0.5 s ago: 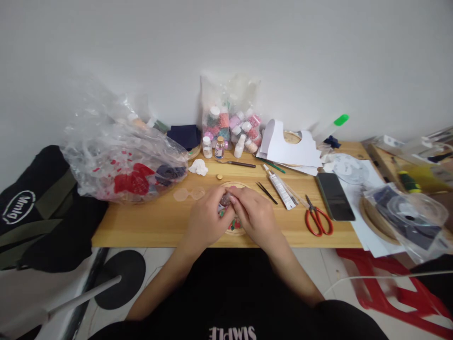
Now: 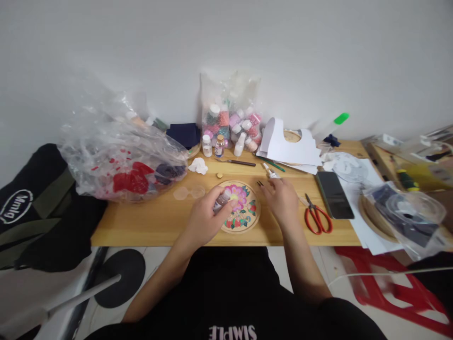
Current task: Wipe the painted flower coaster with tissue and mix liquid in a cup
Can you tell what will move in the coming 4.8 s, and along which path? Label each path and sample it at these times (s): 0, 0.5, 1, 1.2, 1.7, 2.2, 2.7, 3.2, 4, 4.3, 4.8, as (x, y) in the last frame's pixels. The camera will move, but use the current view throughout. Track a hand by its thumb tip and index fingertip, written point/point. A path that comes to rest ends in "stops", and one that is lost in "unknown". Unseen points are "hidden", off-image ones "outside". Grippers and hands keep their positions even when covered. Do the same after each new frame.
small clear glass bottle with label: (222, 200) (225, 200) (233, 205) (233, 207) (232, 209) (230, 207) (231, 203) (233, 201) (232, 197) (234, 203) (237, 209)
translucent bottle stopper: (227, 193) (231, 192) (240, 198) (241, 200) (241, 201) (239, 198) (239, 194) (242, 192) (241, 191) (246, 196) (250, 202)
black tweezers: (262, 186) (270, 193) (249, 204) (249, 204) (245, 204) (245, 198) (245, 191) (270, 187) (249, 186) stops
left hand: (232, 201)/(229, 203) (238, 200)/(240, 201) (246, 206)/(248, 203) (247, 208)/(248, 205) (248, 206)/(248, 215) (249, 201)/(242, 218) (249, 194)/(235, 217) (250, 198)/(243, 209) (246, 200)/(241, 192) (251, 204)/(248, 199) (256, 216)/(255, 210)
right hand: (261, 183)/(262, 183) (264, 195)/(262, 190) (253, 212)/(245, 198) (253, 213)/(246, 199) (254, 213)/(245, 203) (254, 203)/(249, 206) (252, 200)/(248, 200) (263, 195)/(260, 187) (261, 181)/(259, 179) (244, 203)/(241, 196) (252, 207)/(245, 204)

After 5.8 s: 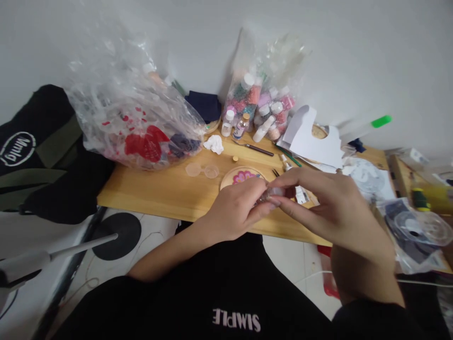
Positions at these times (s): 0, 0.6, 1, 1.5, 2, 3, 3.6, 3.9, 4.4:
small clear glass bottle with label: (266, 195) (259, 196) (250, 190) (221, 179) (222, 167) (271, 173) (302, 165) (438, 130) hidden
translucent bottle stopper: (277, 193) (282, 189) (279, 184) (248, 151) (250, 151) (257, 151) (257, 151) hidden hidden
small clear plastic cup: (212, 171) (212, 171) (212, 171) hidden hidden (210, 172) (246, 172) (294, 131) outside
left hand: (276, 201)/(269, 204) (282, 206)/(267, 198) (266, 196)/(257, 193) (232, 179)/(227, 183) (229, 167)/(233, 168) (212, 178)/(209, 164) (247, 179)/(249, 159) (290, 151)/(299, 122) unknown
right hand: (272, 197)/(274, 194) (277, 198)/(282, 183) (276, 188)/(272, 181) (245, 154)/(249, 154) (245, 168)/(241, 161) (267, 182)/(268, 171) (298, 180)/(285, 168) (391, 155)/(408, 118) unknown

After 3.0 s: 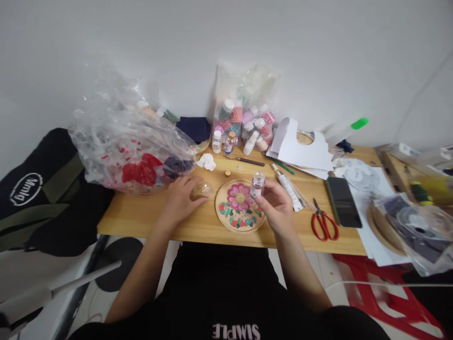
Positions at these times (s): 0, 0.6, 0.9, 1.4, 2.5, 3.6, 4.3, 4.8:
small clear glass bottle with label: (258, 186) (277, 179) (360, 147) hidden hidden (326, 118) (323, 124) (330, 126)
small clear plastic cup: (205, 189) (232, 188) (265, 149) (307, 51) (315, 84) (259, 69) (273, 79) (277, 77)
left hand: (207, 195)/(203, 182) (232, 195)/(232, 177) (260, 169)/(264, 144) (321, 85)/(358, 16) unknown
right hand: (254, 195)/(255, 184) (274, 193)/(264, 182) (335, 168)/(336, 139) unknown

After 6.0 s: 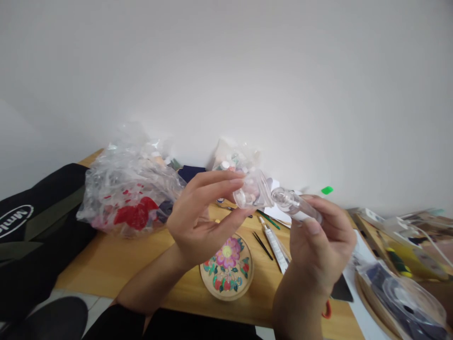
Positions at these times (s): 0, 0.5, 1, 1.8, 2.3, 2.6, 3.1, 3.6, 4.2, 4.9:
small clear glass bottle with label: (295, 206) (295, 206) (296, 206) (298, 206) (298, 206) (298, 206) (296, 208) (292, 205) (357, 157) hidden
left hand: (252, 204)/(250, 182) (252, 204)/(252, 185) (253, 203)/(253, 185) (253, 204)/(254, 187) (255, 205)/(254, 188) (255, 205)/(253, 188) (253, 206)/(247, 187) (252, 201)/(238, 183) unknown
right hand: (300, 217)/(313, 202) (302, 215)/(312, 200) (303, 215)/(311, 200) (303, 215)/(310, 201) (303, 215)/(309, 202) (302, 216)/(315, 200) (299, 217)/(313, 203) (295, 216)/(311, 202) (383, 177)/(393, 155) unknown

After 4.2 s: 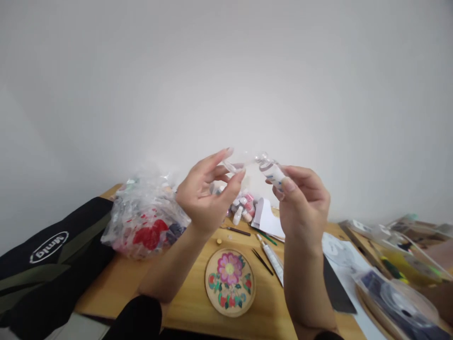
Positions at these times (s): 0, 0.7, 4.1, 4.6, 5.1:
small clear glass bottle with label: (273, 173) (281, 158) (261, 213) stops
small clear plastic cup: (239, 161) (239, 144) (223, 203) stops
left hand: (239, 171)/(229, 152) (241, 158)/(228, 135) (219, 212)/(210, 200) stops
right hand: (280, 179)/(284, 171) (288, 164)/(293, 155) (268, 219)/(268, 206) stops

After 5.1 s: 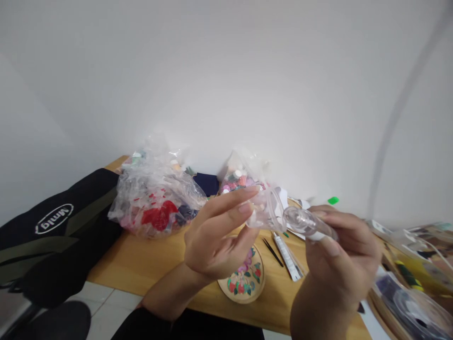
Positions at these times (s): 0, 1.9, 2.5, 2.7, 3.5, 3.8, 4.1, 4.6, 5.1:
small clear glass bottle with label: (309, 225) (309, 223) (298, 224) (296, 225) (292, 222) (292, 222) (293, 222) (291, 210) (272, 227)
small clear plastic cup: (266, 209) (263, 208) (262, 206) (262, 205) (261, 201) (261, 201) (259, 200) (250, 184) (239, 174)
right hand: (320, 236)/(326, 220) (321, 233)/(324, 215) (305, 236)/(309, 215) (300, 238)/(305, 215) (288, 238)/(296, 215) (289, 237)/(295, 214) (290, 236)/(293, 214) (273, 224)/(279, 210) (250, 224)/(252, 223)

